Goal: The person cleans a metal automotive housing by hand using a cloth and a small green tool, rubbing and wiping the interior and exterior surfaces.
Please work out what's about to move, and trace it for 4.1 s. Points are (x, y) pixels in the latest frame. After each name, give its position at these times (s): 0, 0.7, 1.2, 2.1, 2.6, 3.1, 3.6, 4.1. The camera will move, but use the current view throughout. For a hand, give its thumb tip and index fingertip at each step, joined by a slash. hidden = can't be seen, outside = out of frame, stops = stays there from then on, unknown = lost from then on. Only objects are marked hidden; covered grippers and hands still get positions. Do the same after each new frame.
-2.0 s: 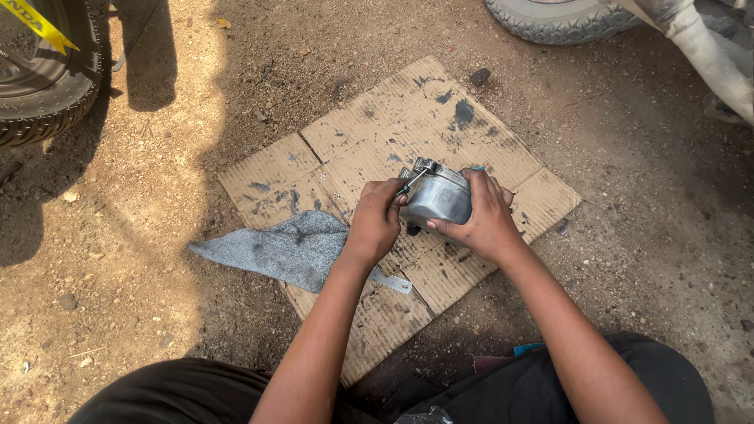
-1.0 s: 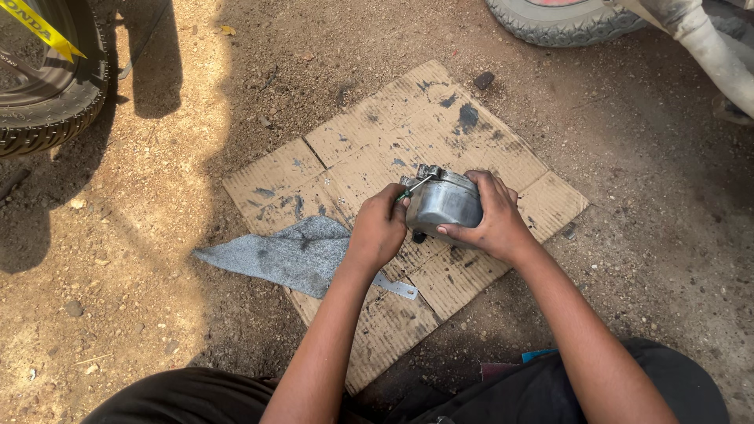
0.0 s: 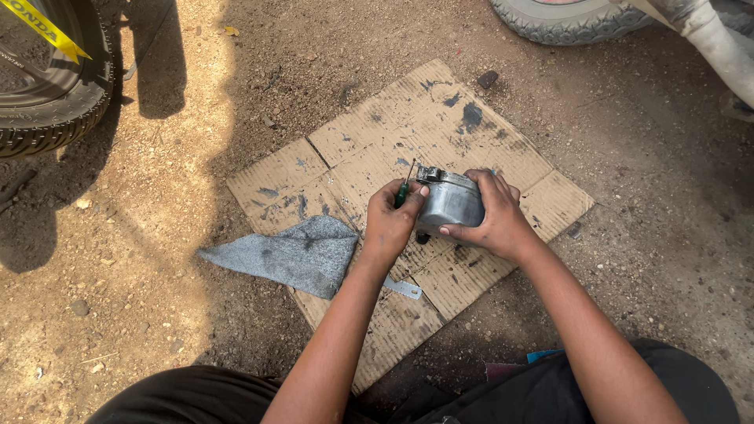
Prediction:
small green screwdriver: (404, 188) (402, 183) (404, 187) (414, 189) (417, 188) (417, 188) (417, 193) (423, 197)
left hand: (424, 189)/(423, 195) (424, 188)/(421, 192) (417, 195)/(414, 196) (409, 193)/(405, 211) (411, 194)/(406, 211) (412, 190)/(412, 210) (415, 199)/(422, 215) (422, 202)/(426, 215)
right hand: (441, 236)/(467, 175) (438, 239)/(460, 177) (436, 241)/(461, 176) (436, 236)/(461, 173) (442, 229)/(466, 171) (436, 223)/(466, 179) (470, 187)/(471, 187) (468, 190)/(468, 185)

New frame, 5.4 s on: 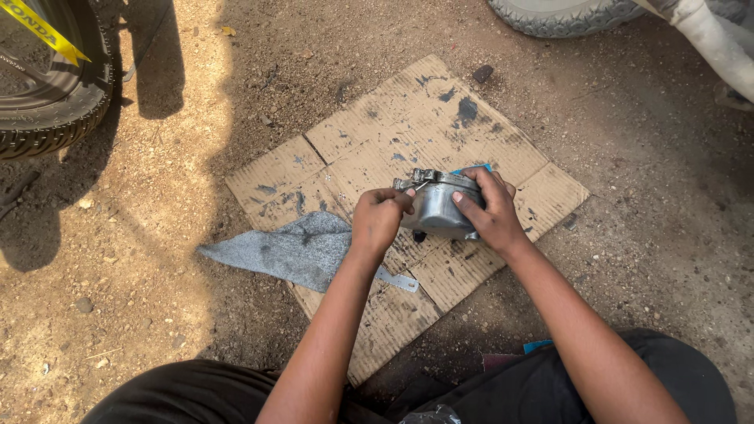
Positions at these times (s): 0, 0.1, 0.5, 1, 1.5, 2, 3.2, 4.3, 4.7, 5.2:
small green screwdriver: (416, 190) (418, 191) (421, 192) (405, 214) (336, 204) hidden (346, 226) (511, 370) (471, 312) (455, 205)
left hand: (412, 195)/(409, 213) (417, 195)/(417, 216) (414, 194)/(411, 220) (403, 201)/(394, 228) (326, 205)/(317, 211) (312, 247)/(297, 231) (343, 217)/(338, 224) (494, 379)/(502, 373) (448, 307)/(455, 313) (452, 215)/(453, 214)
right hand: (455, 196)/(462, 181) (455, 196)/(462, 182) (458, 195)/(464, 184) (461, 188)/(462, 191) (466, 183)/(469, 195) (464, 184)/(468, 197) (463, 185)/(467, 194) (466, 184)/(472, 196) (459, 187)/(463, 192) (450, 206)/(457, 165)

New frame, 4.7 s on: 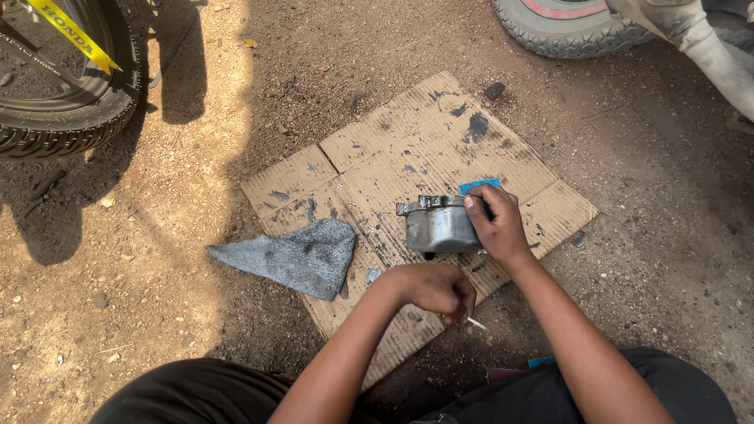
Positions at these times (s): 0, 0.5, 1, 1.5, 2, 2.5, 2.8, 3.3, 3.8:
silver metal housing: (443, 225) (440, 206) (444, 209) (443, 215) (442, 215) (460, 237) (452, 232) (443, 229) (438, 232)
small green screwdriver: (474, 322) (462, 215) (445, 222) (445, 210) (463, 191) (479, 187) (493, 197) (492, 193) (467, 207)
left hand: (451, 315)/(458, 321) (458, 224)/(459, 224) (444, 207)/(437, 210) (426, 192)/(414, 213) (427, 209)/(414, 177) (448, 225)/(441, 206) (432, 214)/(436, 216) (414, 207)/(424, 209) (414, 203)/(425, 211)
right hand: (467, 198)/(470, 203) (457, 216)/(464, 176) (457, 220)/(453, 218) (453, 223)/(457, 218) (474, 203)/(471, 198) (492, 195)/(488, 189) (504, 207)/(496, 191) (486, 192)/(488, 195) (459, 207)/(456, 200)

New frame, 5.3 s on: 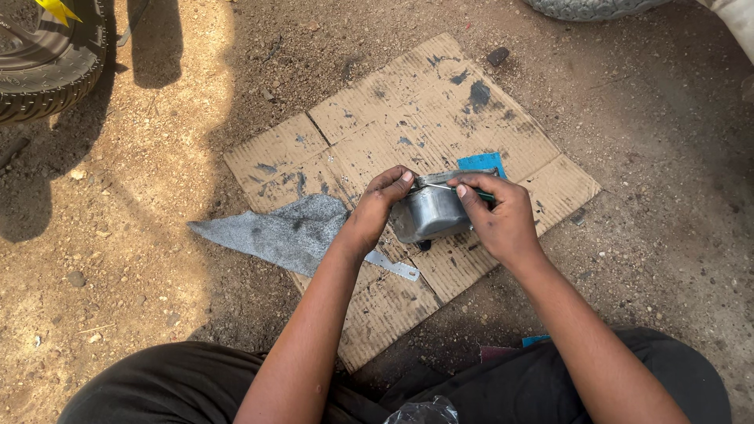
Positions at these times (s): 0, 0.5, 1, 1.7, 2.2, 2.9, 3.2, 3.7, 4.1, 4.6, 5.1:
small green screwdriver: (465, 191) (464, 193) (462, 191) (443, 188) (442, 189) (435, 197) (437, 196) (438, 195) (442, 192) (471, 194) (491, 195)
left hand: (411, 174)/(420, 179) (411, 175)/(416, 172) (412, 174)/(412, 172) (413, 174)/(413, 171) (413, 175)/(417, 173) (413, 172)/(424, 180) (414, 174)/(421, 179) (412, 171)/(416, 170) (412, 173)/(413, 172) (412, 176)/(416, 173) (307, 217)/(302, 210)
right hand: (459, 189)/(452, 182) (458, 189)/(452, 182) (463, 186)/(457, 180) (458, 195)/(454, 187) (458, 196)/(455, 187) (444, 205)/(444, 197) (447, 204)/(448, 195) (449, 203)/(447, 194) (456, 198)/(453, 188) (517, 164)/(513, 156) (497, 201)/(496, 186)

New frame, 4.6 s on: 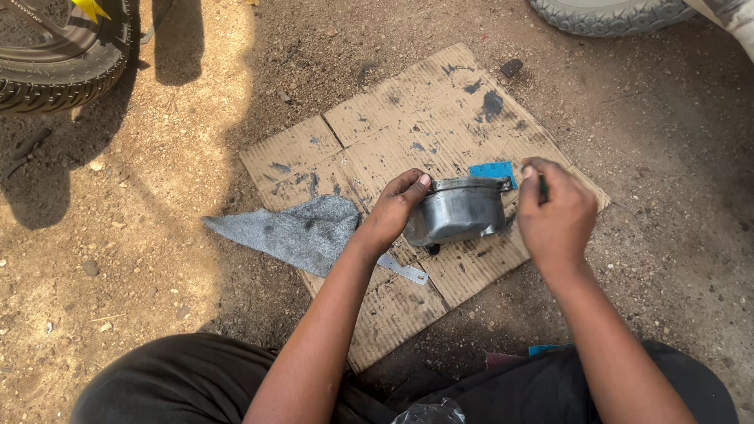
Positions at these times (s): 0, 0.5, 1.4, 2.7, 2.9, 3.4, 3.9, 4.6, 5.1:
silver metal housing: (456, 211) (442, 209) (441, 212) (477, 217) (469, 212) (491, 214) (489, 214) (476, 211) (461, 220)
small green screwdriver: (483, 199) (502, 202) hidden hidden hidden hidden hidden hidden hidden
grey cloth rag: (296, 233) (289, 229) (468, 217) (494, 223) (490, 222) (509, 233) (503, 240) (496, 223) (485, 243)
left hand: (426, 179)/(429, 177) (318, 215)/(314, 208) (434, 205)/(437, 189) (460, 211)/(464, 191) (454, 211)/(465, 189) (475, 218)/(486, 195) (481, 225)/(486, 204) (469, 222)/(461, 202) (459, 231)/(457, 214)
right hand: (532, 171)/(528, 164) (507, 208)/(507, 193) (484, 186)/(500, 182) (522, 199)/(523, 191) (498, 219)/(505, 203) (524, 208)/(527, 183) (528, 211)/(523, 184) (524, 220)/(509, 196) (513, 234)/(498, 211)

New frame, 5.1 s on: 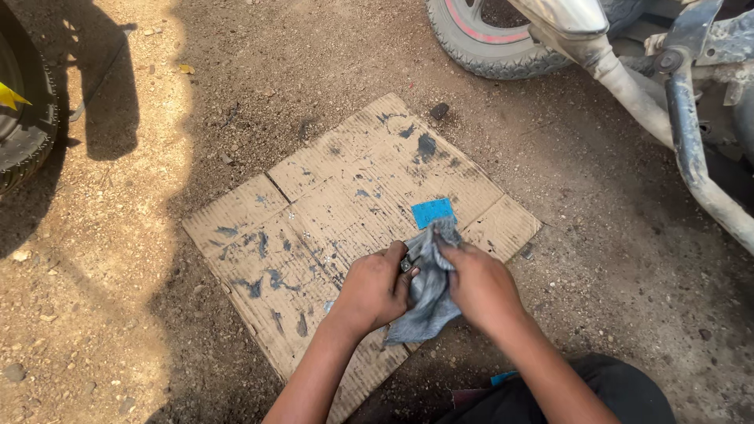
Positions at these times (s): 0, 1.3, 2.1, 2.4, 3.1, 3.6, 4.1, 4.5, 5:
silver metal housing: (411, 261) (373, 263) (370, 264) (360, 264) (361, 270) (333, 227) (335, 227) (370, 253) (377, 255)
grey cloth rag: (429, 286) (513, 224) (505, 227) (511, 226) (497, 214) stops
left hand: (404, 277)/(400, 261) (334, 257)/(343, 237) (331, 256)/(343, 236) (309, 248)/(321, 242) (313, 217)/(317, 229) (309, 210)/(303, 237) (310, 209)/(305, 237) (358, 225)/(349, 241) (372, 227)/(360, 248)
right hand: (456, 273)/(440, 252) (537, 211)/(543, 200) (527, 218)/(531, 209) (533, 219)/(550, 213) (449, 270)/(453, 243) (522, 381)/(531, 360) (486, 363)/(497, 351) (436, 231)/(434, 201) (439, 225)/(430, 203)

